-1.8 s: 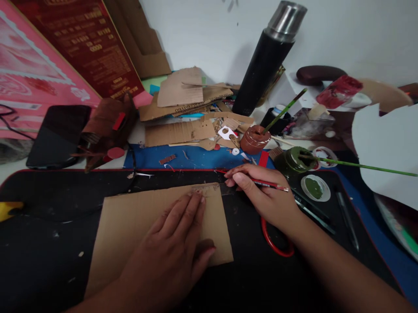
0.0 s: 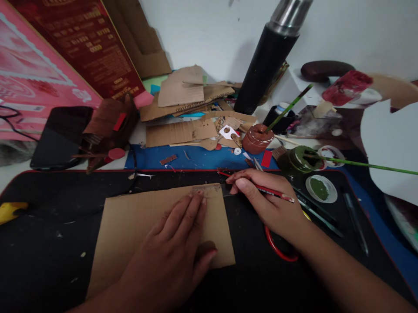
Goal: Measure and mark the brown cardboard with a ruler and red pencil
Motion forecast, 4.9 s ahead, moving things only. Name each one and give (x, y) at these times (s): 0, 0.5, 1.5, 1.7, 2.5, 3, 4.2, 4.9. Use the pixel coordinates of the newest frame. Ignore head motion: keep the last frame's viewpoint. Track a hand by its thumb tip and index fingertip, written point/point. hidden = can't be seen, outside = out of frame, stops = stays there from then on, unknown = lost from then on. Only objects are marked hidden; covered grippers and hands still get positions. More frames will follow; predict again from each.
red pencil: (257, 187) (266, 181) (263, 179) (262, 179) (263, 179) (267, 179) (272, 180) (274, 181)
right hand: (236, 178)/(233, 195) (246, 165)/(236, 185) (242, 165)/(235, 188) (242, 165)/(235, 186) (243, 165)/(235, 186) (247, 163)/(238, 185) (251, 164)/(246, 188) (255, 164)/(246, 188)

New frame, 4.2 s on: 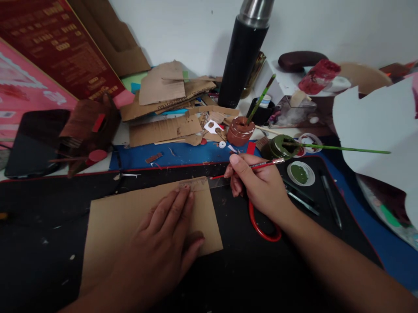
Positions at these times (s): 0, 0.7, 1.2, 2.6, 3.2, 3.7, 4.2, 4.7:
right hand: (228, 154)/(227, 177) (231, 154)/(227, 178) (225, 159)/(221, 180) stops

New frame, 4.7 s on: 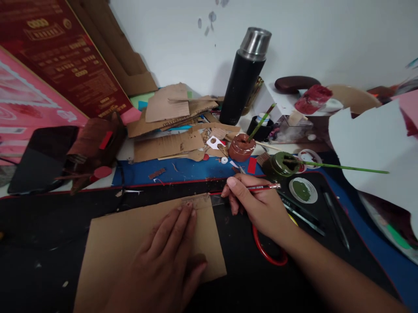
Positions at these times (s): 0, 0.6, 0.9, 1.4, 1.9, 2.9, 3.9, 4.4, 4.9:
red pencil: (247, 189) (246, 190) (246, 190) (255, 202) (261, 224) (250, 256) (246, 180) (244, 180) (242, 181)
right hand: (227, 177)/(222, 198) (226, 178)/(222, 198) (227, 179)/(223, 199) (233, 186)/(219, 205) (231, 217)/(215, 217) (208, 250)/(187, 259) (227, 165)/(223, 186) (225, 167)/(223, 189) (223, 170)/(220, 191)

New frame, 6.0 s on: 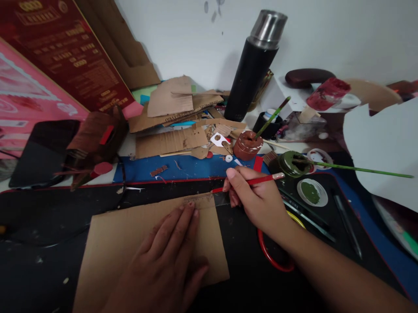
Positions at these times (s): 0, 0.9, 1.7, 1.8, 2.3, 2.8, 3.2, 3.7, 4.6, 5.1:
red pencil: (248, 183) (249, 183) (250, 184) (249, 184) (250, 184) (250, 184) (252, 186) (253, 185) (259, 185) (258, 187)
clear plastic ruler: (201, 203) (201, 203) (201, 204) (201, 204) (201, 204) (201, 203) (201, 206) (201, 203) (205, 217) (209, 224)
left hand: (202, 261)/(202, 214) (204, 261)/(203, 214) (205, 263)/(203, 215) (206, 262)/(202, 215) (204, 262)/(202, 214) (205, 262)/(203, 215) (205, 260)/(204, 216) (205, 258)/(201, 214) (202, 262)/(207, 228) (204, 266)/(209, 239)
right hand: (227, 169)/(225, 191) (228, 170)/(226, 191) (228, 171)/(225, 192) (228, 171)/(225, 192) (228, 171)/(225, 191) (227, 171)/(225, 193) (231, 169)/(226, 190) (233, 168)/(229, 189) (238, 168)/(232, 190) (237, 169)/(234, 191)

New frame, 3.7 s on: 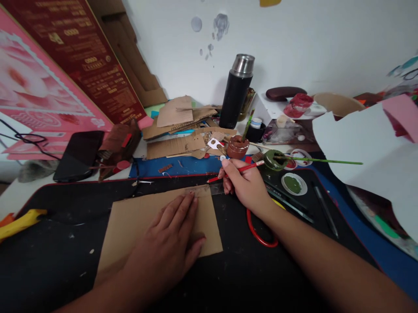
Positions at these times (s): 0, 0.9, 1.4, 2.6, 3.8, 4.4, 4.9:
clear plastic ruler: (199, 191) (202, 202) (205, 207) (208, 214) stops
left hand: (202, 236)/(199, 200) (200, 235)/(204, 211) (201, 237)/(205, 219) (211, 247)/(207, 225) (203, 243)/(209, 226) (200, 239)/(209, 226) (201, 240)/(209, 226)

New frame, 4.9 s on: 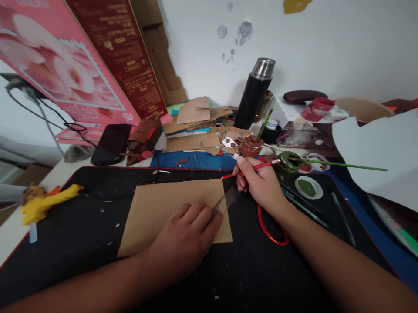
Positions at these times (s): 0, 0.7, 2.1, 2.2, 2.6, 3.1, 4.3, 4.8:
clear plastic ruler: (221, 206) (221, 206) (221, 205) (221, 206) (221, 206) (218, 200) (213, 197) (213, 198)
left hand: (211, 228)/(220, 217) (211, 227)/(220, 217) (210, 228)/(221, 216) (210, 227)/(220, 216) (210, 227)/(221, 216) (191, 216)/(214, 205) (185, 219)/(205, 203) (216, 243)/(206, 206)

